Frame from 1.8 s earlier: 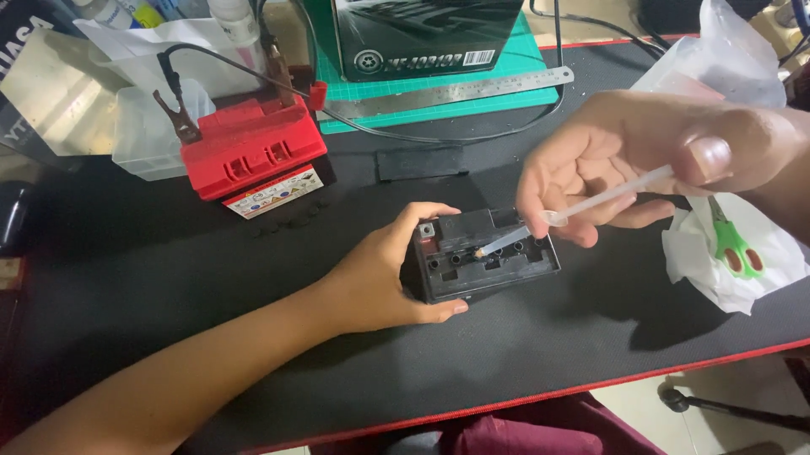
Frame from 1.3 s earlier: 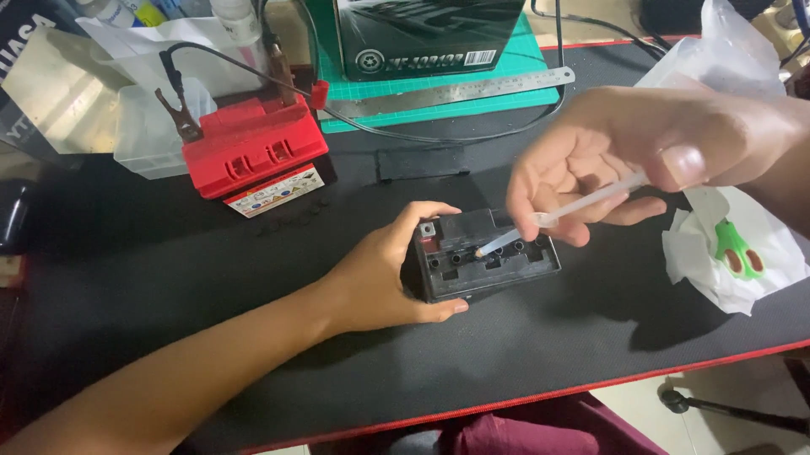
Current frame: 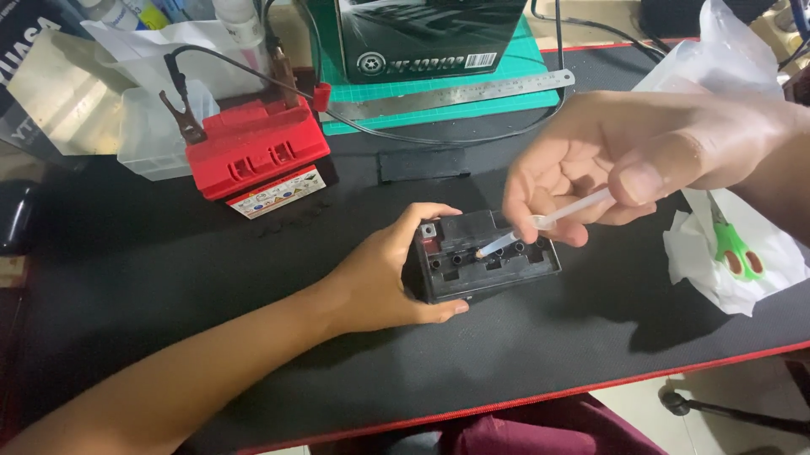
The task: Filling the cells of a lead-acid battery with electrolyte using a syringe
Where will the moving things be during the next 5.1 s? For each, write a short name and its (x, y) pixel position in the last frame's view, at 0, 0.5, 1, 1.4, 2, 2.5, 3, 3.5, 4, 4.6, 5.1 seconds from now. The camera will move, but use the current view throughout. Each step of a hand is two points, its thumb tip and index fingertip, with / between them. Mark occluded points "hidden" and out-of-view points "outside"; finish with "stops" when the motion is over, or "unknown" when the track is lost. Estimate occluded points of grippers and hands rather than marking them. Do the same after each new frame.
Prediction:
thin clear plastic syringe: (540, 222) (538, 223) (537, 223) (534, 225) (529, 230) (524, 234) (523, 234) (518, 234) (516, 235) stops
right hand: (629, 204)/(552, 250) (623, 208)/(569, 241) (608, 206)/(554, 250) (595, 207)/(547, 249) (585, 215)/(543, 254) (578, 221)/(551, 251) (572, 223)/(548, 249) (557, 218)/(545, 249) (544, 220)/(541, 248) (538, 229)/(539, 246) (528, 227)/(552, 248)

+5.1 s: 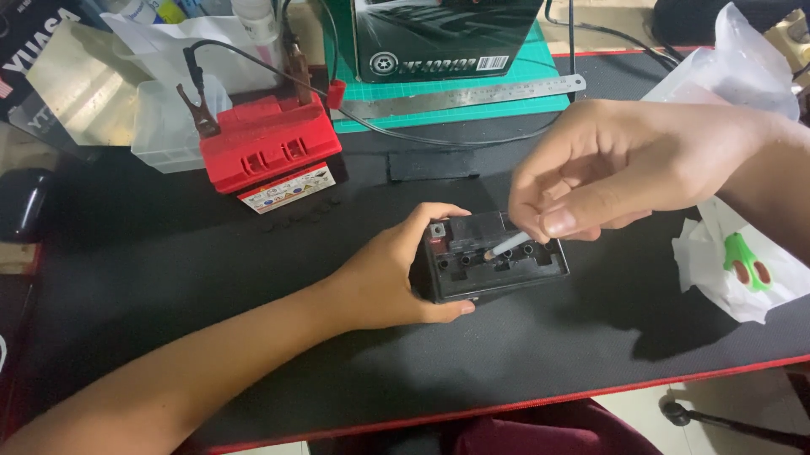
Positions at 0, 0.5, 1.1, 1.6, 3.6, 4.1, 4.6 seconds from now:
small black lead-acid battery: (495, 257) (495, 258) (495, 257) (495, 257) (509, 285) (502, 273) (497, 261)
left hand: (466, 316)/(467, 218) (464, 316)/(468, 218) (466, 318)/(469, 219) (466, 318)/(468, 219) (476, 324)/(489, 259) (470, 322)/(480, 225) (469, 334)/(474, 199)
right hand: (540, 227)/(562, 249) (538, 238)/(558, 255) (531, 240)/(542, 255) (530, 243)/(537, 260) unknown

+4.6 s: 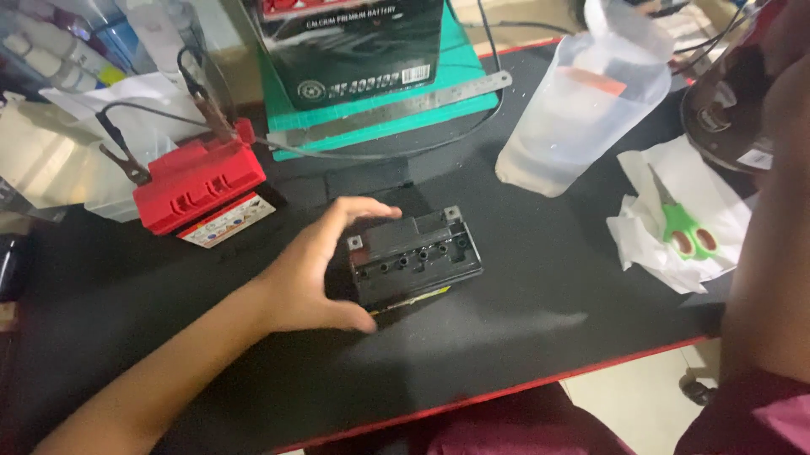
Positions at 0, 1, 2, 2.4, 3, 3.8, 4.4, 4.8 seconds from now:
thin clear plastic syringe: hidden (647, 46) (622, 70) (624, 71) (614, 83) (619, 80) (612, 84) (621, 82)
left hand: (373, 339)/(386, 209) (642, 72)/(637, 46) (625, 96)/(584, 90) (624, 98)/(580, 100) (625, 104)/(587, 100) (622, 108)/(575, 104) (622, 104)/(584, 100) (621, 102)/(572, 103)
right hand: outside/(808, 30) (669, 16)/(659, 18) (663, 27)/outside outside (631, 74)/(641, 60) outside/(715, 20) (638, 67)/(643, 66) (731, 11)/(726, 59)

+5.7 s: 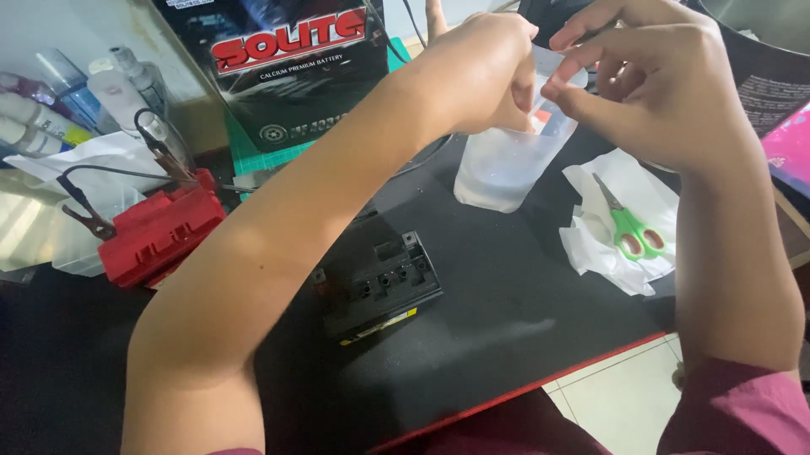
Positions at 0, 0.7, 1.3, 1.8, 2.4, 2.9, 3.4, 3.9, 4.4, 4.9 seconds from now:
thin clear plastic syringe: (534, 109) (540, 107) (542, 108) (537, 106) (540, 106) (539, 109) (534, 110) (539, 110) (574, 79) (588, 75)
left hand: (551, 121)/(515, 131) (545, 133)/(518, 126) (539, 125)/(504, 127) (552, 118)/(513, 126) (547, 121)/(515, 126) (543, 125)/(505, 127) (548, 126)/(507, 124) (542, 126)/(504, 123) (550, 112)/(541, 117) (559, 106)/(558, 116)
right hand: (549, 85)/(559, 84) (554, 85)/(572, 77) (614, 27)/(609, 44) (552, 77)/(559, 82) (581, 64)/(600, 55) (600, 36)/(610, 61) (578, 61)/(591, 69) (598, 41)/(605, 54) outside/(693, 24) outside/(586, 65)

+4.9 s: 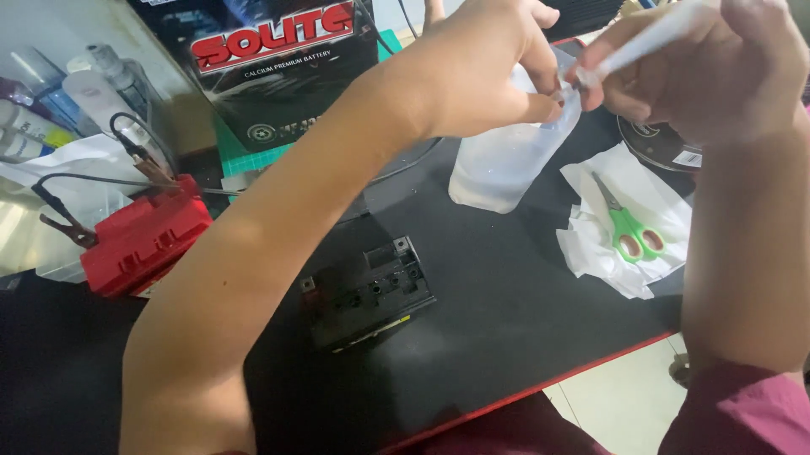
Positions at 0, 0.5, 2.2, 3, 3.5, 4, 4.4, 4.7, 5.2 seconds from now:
thin clear plastic syringe: (586, 77) (591, 89) (490, 249) (407, 251) (385, 259) (308, 296) (296, 305) (294, 305) (306, 306)
left hand: (554, 109)/(554, 120) (553, 119)/(549, 119) (345, 362)/(327, 271) stops
right hand: outside/(583, 66) (791, 12)/(581, 79) (515, 228)/(522, 259) (438, 216)/(430, 241) (405, 211)/(414, 247) (295, 264)/(349, 283) (263, 284)/(345, 291) (270, 281)/(342, 292) (281, 288)/(354, 290)

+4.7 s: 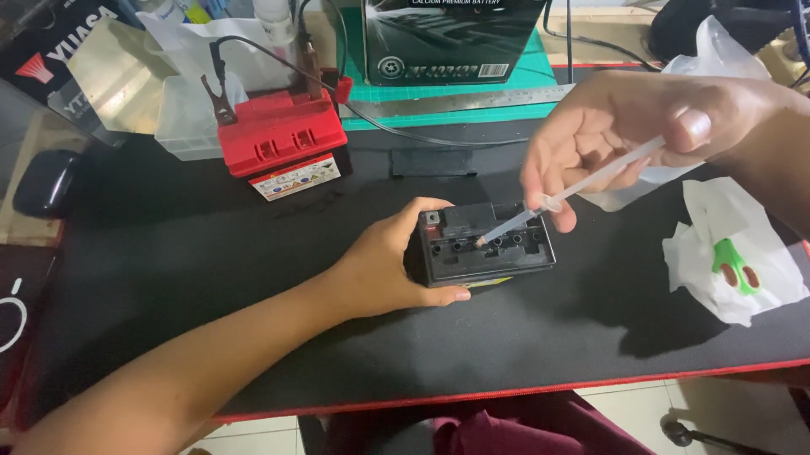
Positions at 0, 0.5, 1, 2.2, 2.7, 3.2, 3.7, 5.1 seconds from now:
thin clear plastic syringe: (553, 201) (551, 208) (549, 205) (536, 209) (533, 208) (531, 212) (529, 214) (523, 216)
right hand: (689, 136)/(551, 214) (669, 152)/(552, 217) (662, 150)/(543, 212) (598, 179)/(536, 219) (598, 178)/(554, 214) (586, 186)/(535, 223) (582, 192)/(552, 218) (572, 199)/(529, 218)

